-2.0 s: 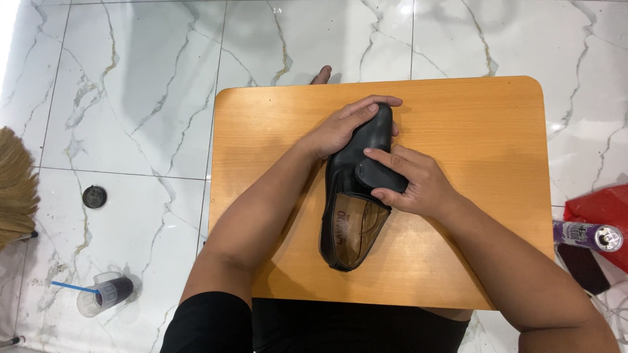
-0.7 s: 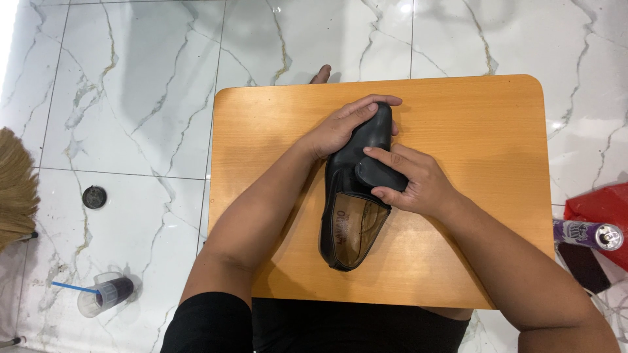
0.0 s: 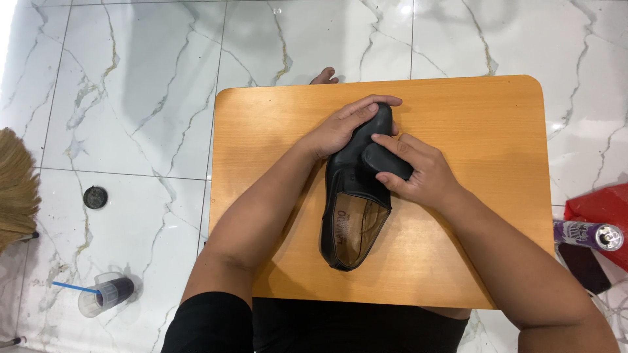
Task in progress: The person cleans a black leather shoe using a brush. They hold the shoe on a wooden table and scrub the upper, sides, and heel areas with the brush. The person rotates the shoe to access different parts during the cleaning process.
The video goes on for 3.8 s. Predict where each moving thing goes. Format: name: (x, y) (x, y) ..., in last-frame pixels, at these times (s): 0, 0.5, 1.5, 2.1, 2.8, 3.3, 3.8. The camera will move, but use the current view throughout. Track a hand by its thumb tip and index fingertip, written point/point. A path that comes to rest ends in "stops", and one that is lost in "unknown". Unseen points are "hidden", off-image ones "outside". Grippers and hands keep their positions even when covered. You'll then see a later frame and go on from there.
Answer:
black shoe brush: (387, 163) (388, 161) (386, 168) (388, 177) (383, 183) (396, 159) (402, 143)
right hand: (378, 174)/(374, 137) (376, 170)/(373, 135) (376, 182)/(373, 141) (377, 191)/(370, 152) (374, 201)/(367, 159) (383, 172)/(383, 133) (389, 153)/(397, 113)

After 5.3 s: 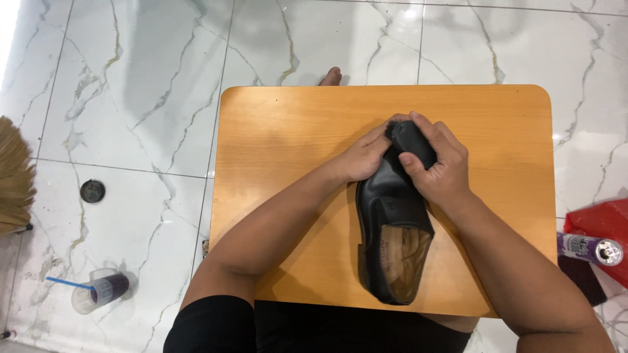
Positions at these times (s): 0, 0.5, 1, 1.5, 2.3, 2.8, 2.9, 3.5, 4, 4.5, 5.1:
black leather shoe: (394, 212) (390, 205) (387, 206) (369, 166) (354, 185) (353, 189) (353, 190) (367, 189) (375, 205) (356, 144) (360, 158)
black shoe brush: (413, 144) (397, 162) (389, 186) (392, 181) (383, 233) (384, 219) (384, 219) (418, 142) (423, 128) (391, 171) (396, 164)
left hand: (387, 127)/(413, 128) (376, 101)/(417, 113) (392, 111)/(420, 116) (361, 79)/(387, 78) (384, 100)/(409, 116) (387, 105)/(407, 123) (385, 104)/(406, 121) (402, 117)/(406, 115) (414, 143)/(411, 133) (346, 63)/(346, 62) (355, 71)/(364, 77)
right hand: (398, 155)/(412, 113) (384, 177)/(388, 134) (381, 200)/(373, 163) (383, 201)/(378, 161) (376, 258)/(379, 215) (376, 250)/(376, 204) (377, 251)/(375, 205) (417, 151)/(415, 122) (428, 126)/(416, 125) (387, 191)/(390, 142) (387, 182)/(390, 131)

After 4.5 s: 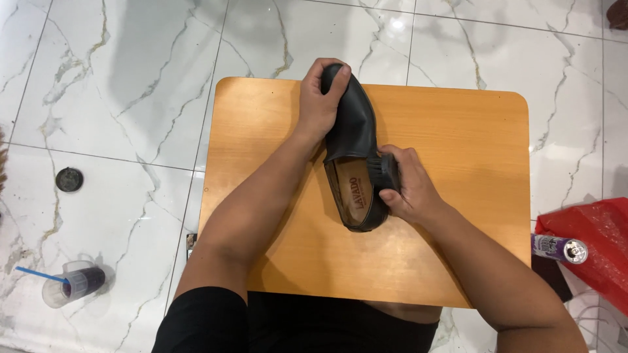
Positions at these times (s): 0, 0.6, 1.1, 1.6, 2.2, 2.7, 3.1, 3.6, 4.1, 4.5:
black leather shoe: (351, 147) (354, 161) (367, 208) (366, 204) (368, 205) (371, 205) (368, 205) (365, 203) (363, 197) (365, 197)
black shoe brush: (385, 174) (388, 168) (413, 136) (416, 134) (414, 132) (417, 133) (413, 133) (414, 134) (410, 143) (412, 142)
left hand: (347, 71)/(346, 70) (354, 79)/(361, 86) (399, 133)/(404, 138) (404, 137)/(404, 134) (404, 136)/(403, 133) (405, 137)/(407, 133) (400, 135)/(404, 131) (404, 145)/(404, 131) (401, 139)/(393, 125) (402, 133)/(396, 130)
right hand: (382, 192)/(383, 147) (380, 184)/(383, 137) (414, 141)/(408, 112) (419, 138)/(409, 121) (416, 137)/(409, 121) (417, 137)/(414, 120) (414, 139)/(410, 122) (417, 139)/(409, 123) (411, 146)/(405, 129) (414, 145)/(406, 130)

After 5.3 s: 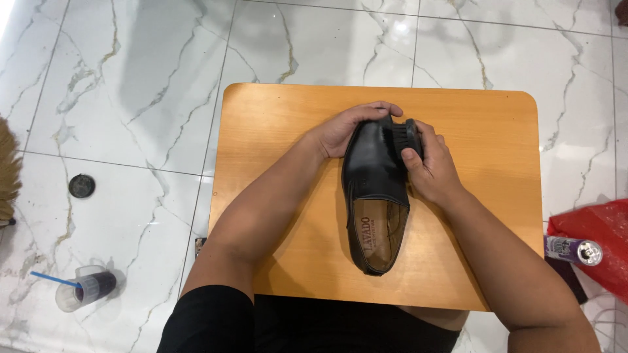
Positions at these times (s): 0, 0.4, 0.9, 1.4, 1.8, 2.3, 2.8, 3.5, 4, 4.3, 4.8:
black leather shoe: (376, 191) (376, 191) (360, 177) (360, 180) (377, 158) (369, 159) (364, 166) stops
black shoe brush: (408, 141) (408, 142) (396, 166) (400, 172) (429, 158) (415, 161) (403, 167) stops
left hand: (385, 110)/(398, 111) (366, 108)/(394, 103) (354, 91)/(379, 80) (349, 76)/(376, 81) (367, 109)/(384, 114) (360, 96)/(379, 102) (368, 102)/(386, 104) (365, 100)/(385, 105) stops
right hand: (403, 147)/(406, 123) (404, 149)/(405, 124) (385, 200)/(387, 145) (389, 175)/(397, 147) (414, 154)/(431, 136) (399, 165)/(411, 140) (387, 178)/(396, 145) stops

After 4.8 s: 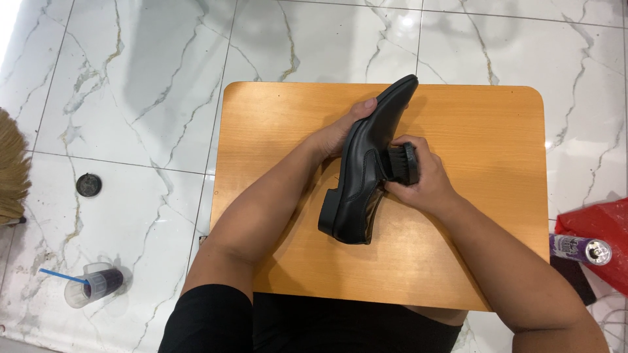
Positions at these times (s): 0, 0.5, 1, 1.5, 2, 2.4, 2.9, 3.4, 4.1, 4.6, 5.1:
black leather shoe: (365, 163) (365, 163) (365, 162) (365, 163) (365, 163) (365, 163) (365, 162) (360, 158) (352, 158) stops
black shoe brush: (403, 164) (403, 163) (403, 164) (403, 163) (403, 163) (403, 163) (403, 163) (400, 162) (389, 172) (388, 176) (393, 167)
left hand: (364, 99)/(385, 103) (366, 99)/(385, 102) (367, 99)/(385, 100) (367, 97)/(386, 101) (366, 99)/(384, 103) (367, 97)/(386, 102) (367, 98)/(386, 103) (372, 89)/(400, 102) (367, 84)/(397, 107) unknown
right hand: (387, 178)/(396, 143) (387, 178)/(395, 142) (386, 178)/(396, 141) (384, 180)/(395, 142) (386, 179)/(396, 141) (386, 179)/(396, 141) (386, 179)/(396, 142) (381, 178)/(394, 141) (371, 190)/(385, 149) (376, 186)/(384, 153) (380, 177)/(392, 145)

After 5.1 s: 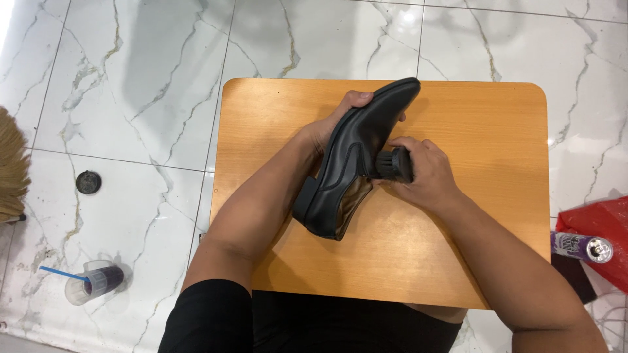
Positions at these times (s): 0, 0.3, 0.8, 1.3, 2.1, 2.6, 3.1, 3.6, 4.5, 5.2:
black leather shoe: (351, 159) (351, 155) (356, 153) (350, 156) (350, 158) (370, 148) (369, 147) (370, 147) (369, 147) (374, 149)
black shoe brush: (394, 165) (396, 162) (403, 154) (391, 164) (391, 176) (422, 141) (422, 132) (424, 133) (423, 133) (431, 135)
left hand: (368, 88)/(398, 113) (361, 81)/(393, 104) (362, 75)/(390, 103) (364, 85)/(391, 108) (367, 87)/(394, 114) (349, 77)/(384, 94) (352, 77)/(382, 94) (352, 80)/(385, 96) (355, 78)/(385, 98) (358, 81)/(390, 99)
right hand: (381, 174)/(393, 143) (381, 170)/(394, 141) (389, 162)/(403, 137) (381, 174)/(391, 145) (379, 186)/(380, 159) (402, 157)/(414, 141) (399, 160)/(407, 151) (400, 164)/(408, 152) (399, 163)/(407, 151) (397, 159)/(415, 147)

